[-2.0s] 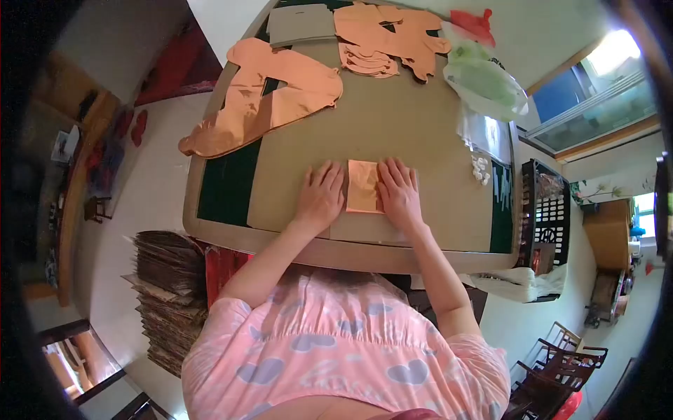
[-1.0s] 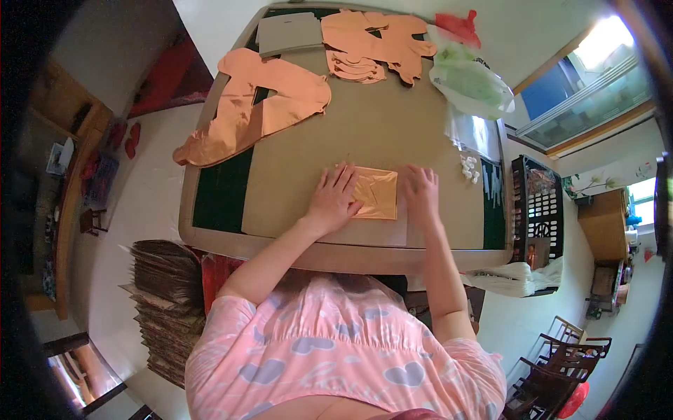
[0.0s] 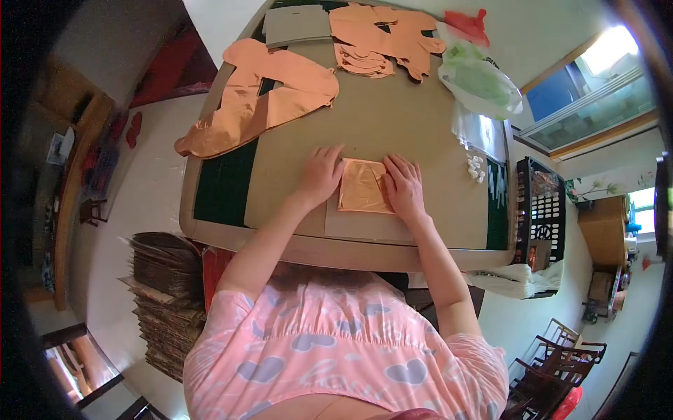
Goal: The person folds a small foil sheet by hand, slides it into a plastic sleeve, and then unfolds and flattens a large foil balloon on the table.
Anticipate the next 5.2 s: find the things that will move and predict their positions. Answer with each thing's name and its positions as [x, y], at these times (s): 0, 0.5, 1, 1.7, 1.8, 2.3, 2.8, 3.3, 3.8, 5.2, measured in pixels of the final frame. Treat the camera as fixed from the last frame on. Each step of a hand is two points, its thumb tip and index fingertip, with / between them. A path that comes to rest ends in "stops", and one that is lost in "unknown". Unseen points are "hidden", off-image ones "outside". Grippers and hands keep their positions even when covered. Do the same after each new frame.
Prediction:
left hand: [344, 164]/[341, 147] [367, 158]/[355, 157] [364, 164]/[358, 162] [365, 166]/[360, 163] [365, 166]/[360, 164] [365, 168]/[362, 164] [365, 166]/[363, 161] [334, 164]/[336, 154] [372, 197]/[367, 166] [328, 182]/[337, 175]
right hand: [387, 175]/[388, 159] [387, 178]/[388, 163] [412, 173]/[412, 169] [407, 169]/[407, 168] [406, 170]/[407, 169] [401, 173]/[404, 171] [377, 185]/[381, 162] unknown

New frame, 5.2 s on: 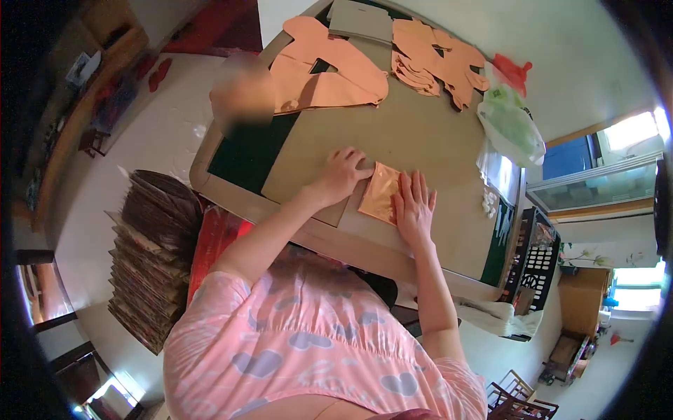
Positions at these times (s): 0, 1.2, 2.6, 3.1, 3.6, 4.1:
left hand: [358, 175]/[368, 172] [376, 166]/[370, 150] [388, 199]/[387, 165] [371, 178]/[377, 157] [364, 176]/[365, 168] [368, 185]/[362, 184]

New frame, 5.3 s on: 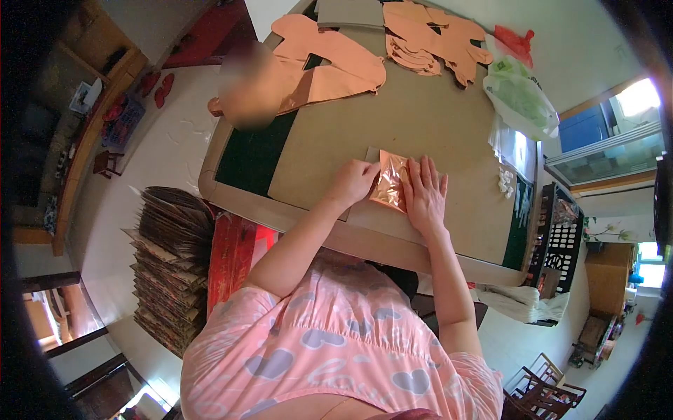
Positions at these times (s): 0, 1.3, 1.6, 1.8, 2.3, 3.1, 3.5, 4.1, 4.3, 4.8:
left hand: [377, 171]/[371, 178] [380, 163]/[374, 150] [377, 158]/[370, 142] [380, 157]/[375, 142] [372, 175]/[374, 167] [375, 173]/[381, 170] [375, 179]/[377, 178] [367, 186]/[372, 182] [364, 192]/[370, 183] [373, 201]/[370, 189]
right hand: [406, 182]/[414, 160] [406, 182]/[414, 160] [406, 183]/[415, 161] [406, 183]/[414, 161] [406, 183]/[415, 160] [405, 183]/[413, 160] [406, 183]/[414, 161] [406, 183]/[414, 161] [407, 184]/[414, 161] [387, 193]/[389, 166]

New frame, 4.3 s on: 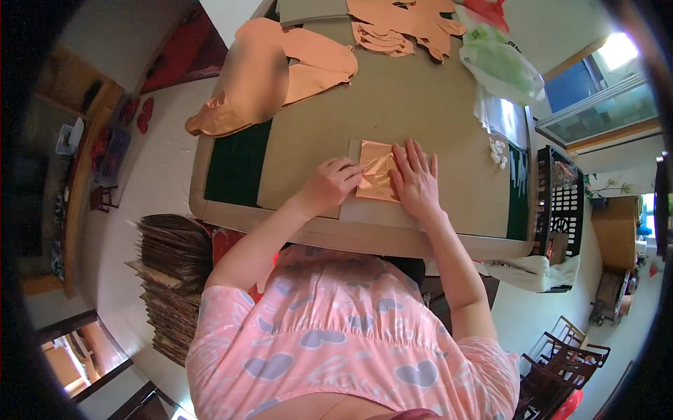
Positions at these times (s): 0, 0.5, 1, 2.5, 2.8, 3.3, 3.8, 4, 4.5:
left hand: [352, 186]/[357, 176] [363, 194]/[357, 183] [363, 194]/[360, 181] [358, 195]/[357, 184] [358, 194]/[357, 183] [356, 194]/[356, 182] [359, 185]/[359, 173] [394, 172]/[395, 148] [394, 179]/[397, 153]
right hand: [394, 170]/[399, 147] [376, 184]/[373, 156] [368, 167]/[365, 143] [419, 228]/[414, 205] [438, 221]/[429, 203] [403, 166]/[406, 147] [401, 169]/[406, 148] [400, 172]/[404, 150] [434, 158]/[437, 155]

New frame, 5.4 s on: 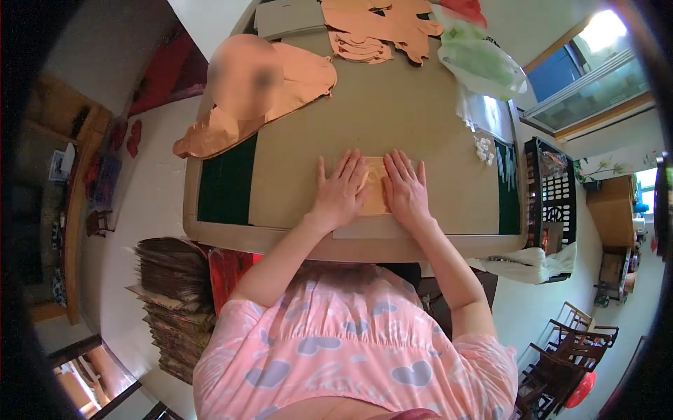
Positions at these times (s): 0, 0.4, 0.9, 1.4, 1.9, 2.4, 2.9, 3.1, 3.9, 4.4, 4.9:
translucent plastic folding board: [373, 225] [373, 225] [381, 224] [469, 211] [420, 181] [384, 224] stops
left hand: [367, 190]/[360, 157] [369, 193]/[360, 158] [371, 192]/[360, 155] [372, 194]/[359, 158] [370, 195]/[359, 158] [366, 180]/[358, 151] [373, 185]/[369, 157] [376, 190]/[369, 157] [379, 197]/[380, 168] [382, 205]/[383, 171] [376, 193]/[385, 170]
right hand: [386, 180]/[391, 157] [393, 186]/[404, 159] [420, 175]/[428, 165] [508, 179]/[510, 178] [445, 153]/[446, 149] [382, 180]/[383, 158] [381, 183]/[383, 158] [390, 181]/[394, 157] [392, 181]/[395, 159] [402, 229]/[395, 212] [395, 239]/[382, 223]

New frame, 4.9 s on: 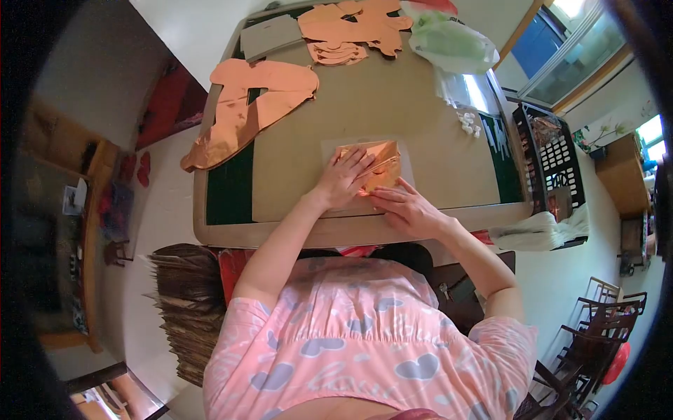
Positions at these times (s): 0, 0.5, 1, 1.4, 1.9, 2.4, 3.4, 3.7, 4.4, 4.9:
left hand: [367, 176]/[372, 155] [366, 174]/[371, 155] [363, 175]/[372, 153] [362, 184]/[374, 157] [362, 185]/[373, 158] [361, 185]/[374, 156] [368, 174]/[368, 146] [378, 177]/[380, 149] stops
right hand: [390, 216]/[374, 202] [383, 190]/[373, 173] [378, 194]/[369, 178] [391, 208]/[384, 188] [469, 142]/[469, 133] [389, 195]/[383, 185] [379, 163]/[380, 143] [384, 167]/[383, 152] [463, 122]/[466, 113] [467, 89]/[468, 90]

